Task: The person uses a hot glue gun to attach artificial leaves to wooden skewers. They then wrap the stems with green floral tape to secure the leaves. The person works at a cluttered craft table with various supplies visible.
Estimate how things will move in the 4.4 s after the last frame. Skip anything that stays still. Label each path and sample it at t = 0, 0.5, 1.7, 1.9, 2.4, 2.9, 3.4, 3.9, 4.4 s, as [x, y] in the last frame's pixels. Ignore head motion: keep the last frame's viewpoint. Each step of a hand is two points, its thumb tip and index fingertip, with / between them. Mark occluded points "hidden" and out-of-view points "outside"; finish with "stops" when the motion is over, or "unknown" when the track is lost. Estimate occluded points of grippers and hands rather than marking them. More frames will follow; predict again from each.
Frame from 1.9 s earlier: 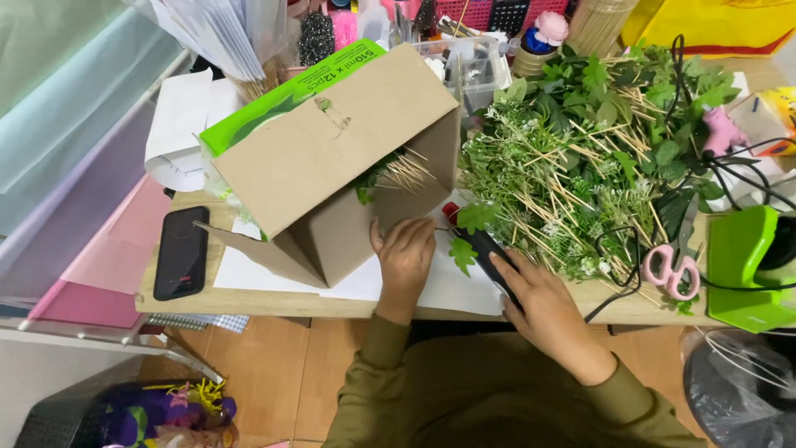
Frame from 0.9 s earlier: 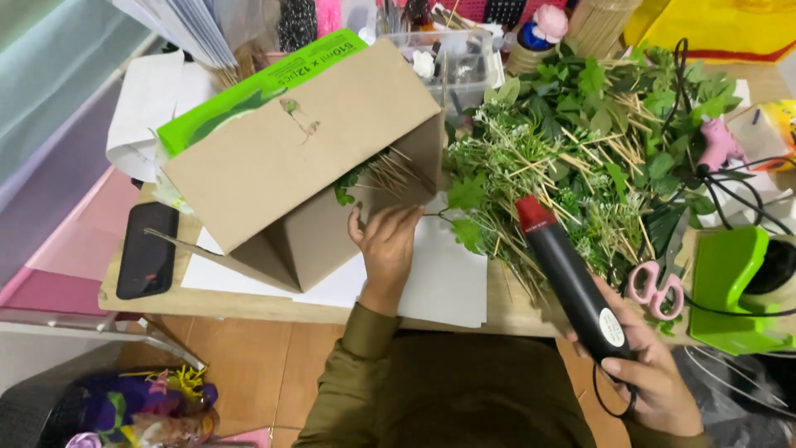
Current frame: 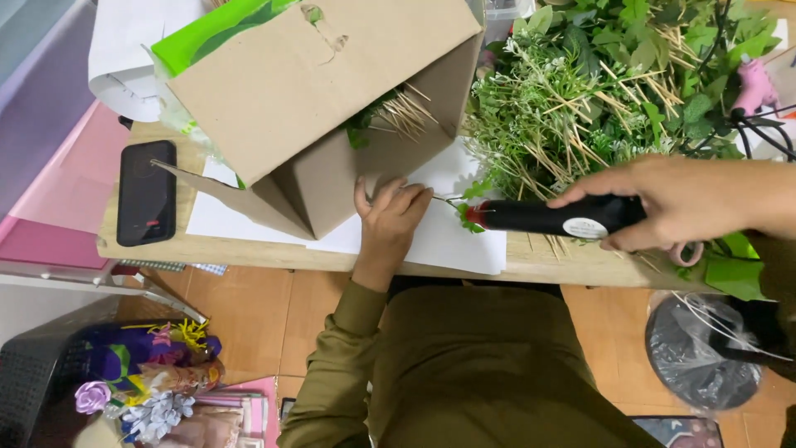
black heat gun with red nozzle: [560, 217] [511, 204] [519, 214] [516, 209] [524, 218] [517, 205] [524, 194] [525, 185] [528, 189]
right hand: [614, 250]/[554, 206] [557, 221]/[501, 194] [563, 228]/[509, 204] [558, 226]/[506, 198] [569, 234]/[513, 209] [545, 216]/[513, 205] [542, 194]/[519, 197] [565, 193]/[519, 183] [563, 203]/[520, 184]

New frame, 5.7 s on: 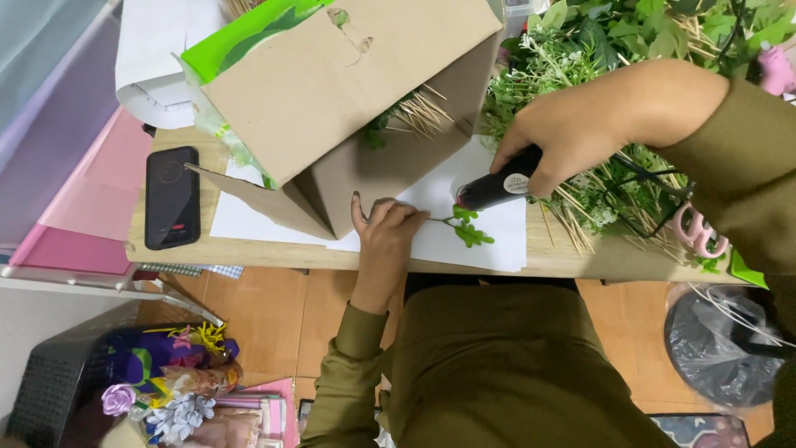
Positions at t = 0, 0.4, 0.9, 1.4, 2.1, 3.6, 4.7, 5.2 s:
black heat gun with red nozzle: [504, 183] [494, 183] [496, 177] [506, 180] [513, 188] [523, 181] [520, 211] [608, 232]
light green lobed leaf sprig on a skewer: [461, 225] [460, 225] [462, 223] [460, 223] [460, 222] [461, 219] [460, 218] [448, 211]
right hand: [538, 188]/[499, 184] [522, 190]/[493, 185] [519, 181]/[499, 180] [529, 188]/[508, 183] [545, 194]/[512, 190] [560, 188]/[517, 181] [556, 222]/[517, 214] [670, 254]/[616, 206]

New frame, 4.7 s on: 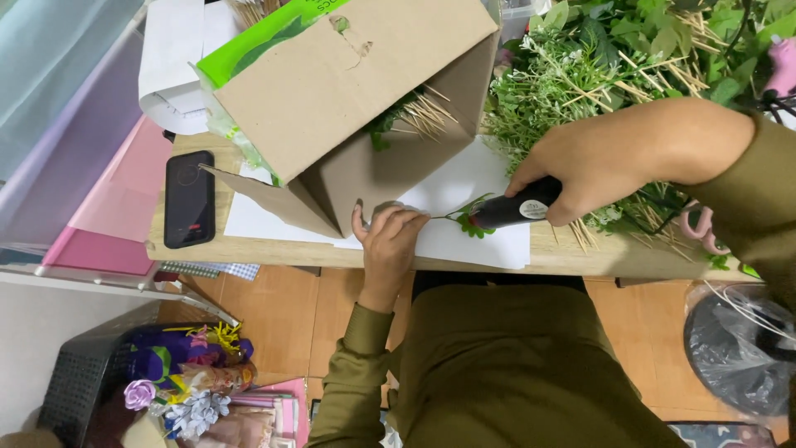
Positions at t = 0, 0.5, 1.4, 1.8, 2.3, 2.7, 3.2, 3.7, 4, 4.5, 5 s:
black heat gun with red nozzle: [520, 207] [612, 229] [520, 203] [512, 199] stops
light green lobed leaf sprig on a skewer: [464, 217] [452, 210] [515, 216] [517, 202] [559, 254] [589, 289] [596, 312] [578, 301] [576, 297] stops
left hand: [418, 219]/[427, 218] [412, 215]/[420, 212] [479, 248]/[484, 232] [479, 237]/[484, 221] [501, 251]/[513, 248] [525, 269]/[542, 269] [570, 317]/[578, 286] [556, 282]/[574, 274] [560, 272]/[580, 267] [553, 269]/[570, 267] [554, 271]/[568, 271]
right hand: [555, 217]/[518, 210] [675, 251]/[620, 203] [528, 262]/[529, 203] [507, 263]/[512, 209] [606, 234]/[578, 205] [603, 266]/[601, 272] [595, 294]/[596, 290] [595, 279]/[600, 283] [597, 277]/[602, 277] [588, 276]/[590, 276] [600, 276]/[598, 274]

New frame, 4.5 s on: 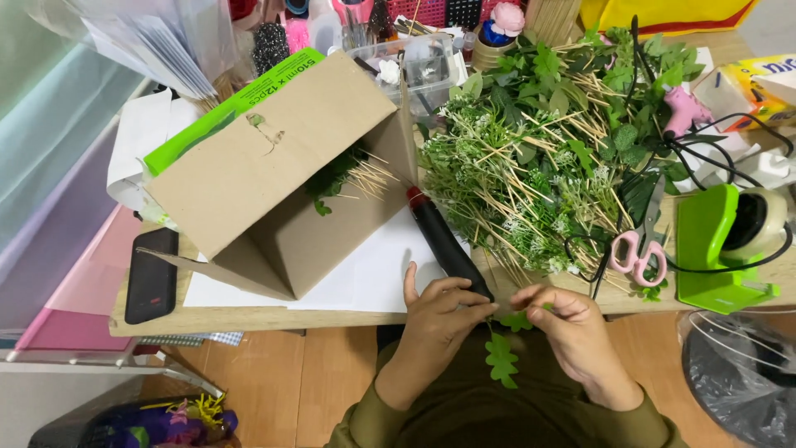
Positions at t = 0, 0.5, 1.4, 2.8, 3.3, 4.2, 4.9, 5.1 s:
light green lobed leaf sprig on a skewer: [502, 340] [505, 341] [509, 323] [506, 304] [499, 301] [516, 295] [536, 286] [526, 285]
left hand: [482, 312]/[495, 309] [484, 315]/[494, 314] [484, 292]/[495, 292] [504, 306]/[523, 309] [509, 321]/[517, 312] [504, 307]/[525, 306] [514, 310]/[516, 291] [502, 304]/[503, 288]
right hand: [528, 315]/[527, 316] [533, 315]/[531, 313] [509, 340]/[497, 329] [532, 343]/[511, 333] [521, 337]/[517, 339] [517, 330]/[518, 336] [547, 319]/[534, 325] [571, 337]/[523, 346]

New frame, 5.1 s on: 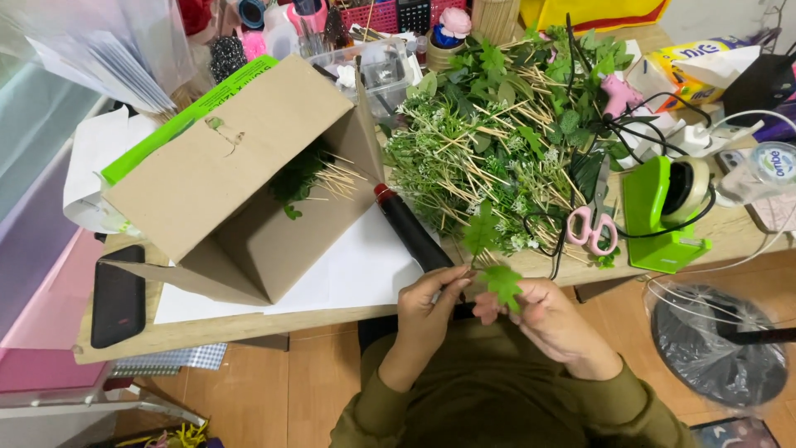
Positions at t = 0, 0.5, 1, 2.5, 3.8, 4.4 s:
light green lobed leaf sprig on a skewer: [489, 261] [508, 300] [504, 307] [511, 264] [473, 253] [316, 174]
left hand: [468, 282]/[468, 267] [473, 301]/[481, 292] [465, 305]/[471, 301] [483, 288]/[487, 276] [445, 273]/[450, 260] [350, 197]/[342, 191]
right hand: [530, 300]/[489, 317] [493, 260]/[493, 267] [568, 283]/[525, 265] [535, 267]/[539, 278] [509, 239]/[510, 263] [550, 228]/[517, 238]

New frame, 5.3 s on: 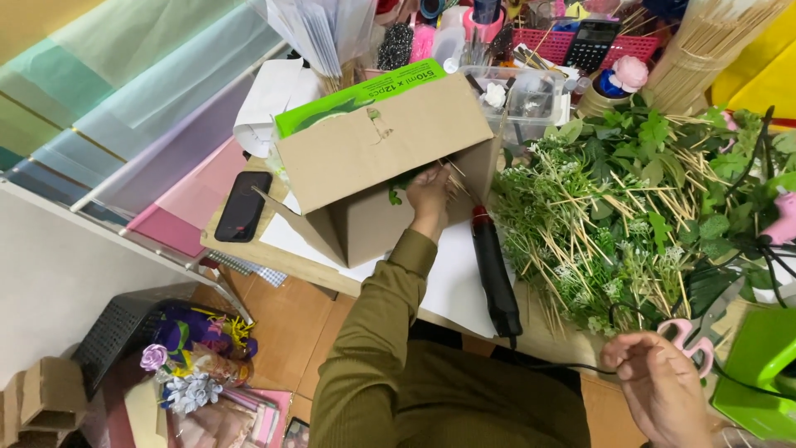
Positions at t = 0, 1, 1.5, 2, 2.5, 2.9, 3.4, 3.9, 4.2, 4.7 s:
dark green leaf sprig on a skewer: hidden hidden hidden [712, 130] [751, 130] [668, 225] [564, 267] [563, 272] [557, 265] [548, 255]
left hand: [448, 166]/[439, 167] [414, 226]/[414, 216] [428, 232]/[431, 224] [429, 230]/[431, 221] [432, 232]/[435, 224] [541, 276]/[548, 258] [550, 293]/[550, 287] [552, 294]/[550, 293] [555, 294]/[552, 287] [546, 288]/[548, 284]
right hand: [657, 351]/[623, 343] outside [788, 164]/[785, 167] [686, 144]/[702, 143] [734, 166]/[758, 152] [636, 267]/[642, 247] [537, 314]/[546, 296] [542, 307]/[545, 298] [538, 302]/[546, 294] [541, 306]/[540, 293]

